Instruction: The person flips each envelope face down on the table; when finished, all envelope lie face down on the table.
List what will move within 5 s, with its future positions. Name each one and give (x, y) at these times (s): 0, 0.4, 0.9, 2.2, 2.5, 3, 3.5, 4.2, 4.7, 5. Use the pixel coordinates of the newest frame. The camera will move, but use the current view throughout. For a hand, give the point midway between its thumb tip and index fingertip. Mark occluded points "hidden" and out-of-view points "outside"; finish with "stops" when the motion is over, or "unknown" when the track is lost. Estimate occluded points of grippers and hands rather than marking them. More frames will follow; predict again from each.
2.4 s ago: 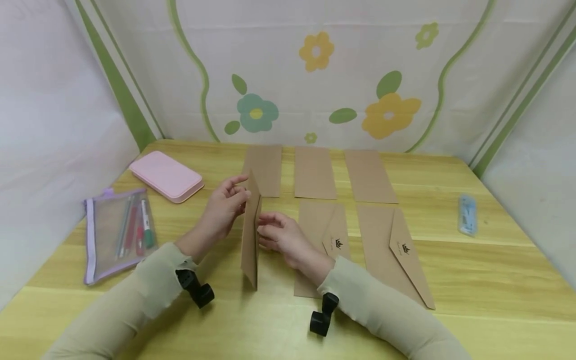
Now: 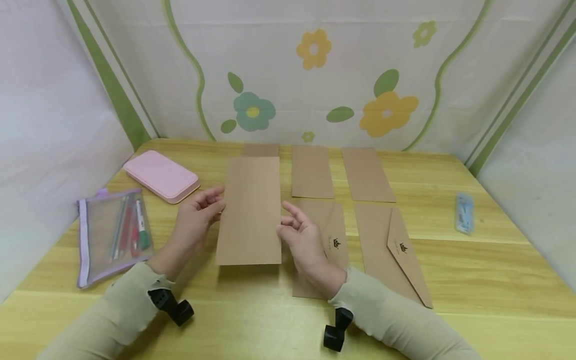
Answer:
brown paper envelope: (251, 209) (248, 226) (245, 237) (242, 241) stops
left hand: (224, 196) (222, 208) (223, 223) (222, 230) (222, 232) (240, 223) (277, 225) (297, 228) stops
right hand: (278, 216) (274, 225) (269, 233) (264, 239) (263, 240) (277, 231) (309, 226) (347, 234) stops

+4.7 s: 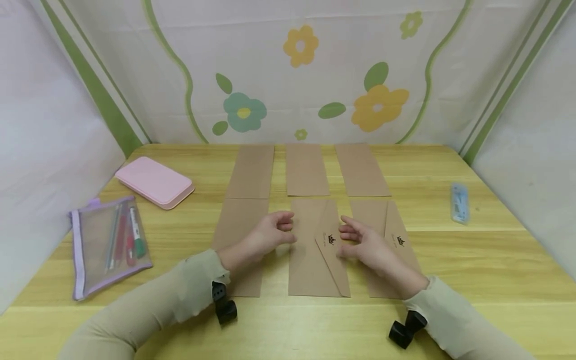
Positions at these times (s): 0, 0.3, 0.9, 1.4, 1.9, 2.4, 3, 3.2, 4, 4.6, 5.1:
brown paper envelope: (317, 246) (317, 247) (311, 242) (303, 236) (297, 230) (292, 233) (292, 235) (294, 236) (298, 239) (299, 218) (299, 201)
left hand: (295, 227) (294, 225) (288, 221) (283, 213) (284, 201) (292, 197) (298, 200) (298, 200) (302, 202) (298, 201) (264, 188)
right hand: (341, 234) (342, 233) (337, 232) (325, 232) (310, 232) (296, 235) (303, 221) (300, 224) (304, 228) (319, 218) (328, 210)

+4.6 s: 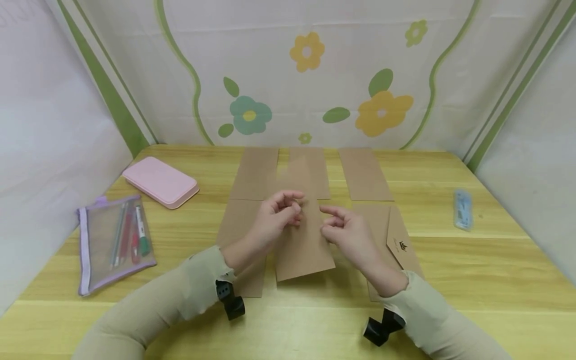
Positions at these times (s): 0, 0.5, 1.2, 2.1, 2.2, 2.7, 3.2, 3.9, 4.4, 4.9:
brown paper envelope: (302, 220) (302, 203) (305, 217) (310, 245) stops
left hand: (301, 203) (269, 189) (276, 204) (285, 235) (285, 237) (286, 238) (285, 230) (316, 218) (340, 221) (358, 227)
right hand: (322, 220) (331, 212) (333, 215) (332, 238) (332, 239) (331, 241) (333, 237) (372, 219) (402, 225) (418, 232)

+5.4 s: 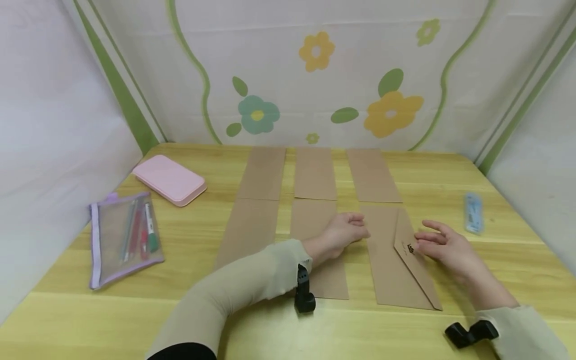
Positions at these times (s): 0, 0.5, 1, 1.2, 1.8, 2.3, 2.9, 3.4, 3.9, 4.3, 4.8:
brown paper envelope: (394, 255) (395, 256) (394, 256) (393, 256) (384, 253) (379, 248) (379, 245) (381, 243) stops
left hand: (370, 227) (368, 225) (371, 224) (372, 224) (368, 218) (371, 210) (377, 205) (386, 207) stops
right hand: (422, 234) (423, 234) (422, 235) (418, 235) (403, 235) (389, 233) (381, 233) (381, 234) (393, 230) (387, 234) (389, 234)

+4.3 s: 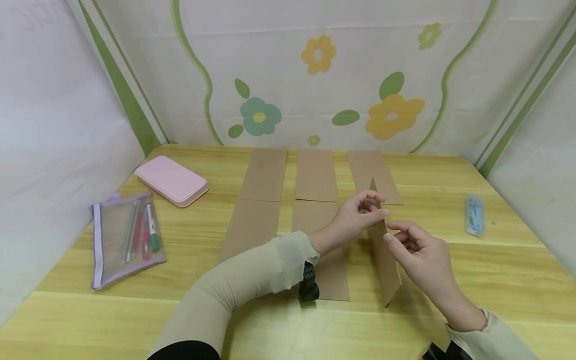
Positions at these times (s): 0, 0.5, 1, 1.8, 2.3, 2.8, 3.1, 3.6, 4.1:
brown paper envelope: (385, 245) (386, 244) (389, 241) (391, 208) (391, 214) (391, 229) (393, 242) (397, 254) (399, 257)
left hand: (389, 208) (390, 207) (390, 206) (363, 201) (357, 200) (360, 211) (363, 223) (368, 232) (370, 243)
right hand: (389, 235) (391, 235) (402, 235) (427, 212) (425, 209) (418, 220) (416, 230) (416, 235) (418, 240)

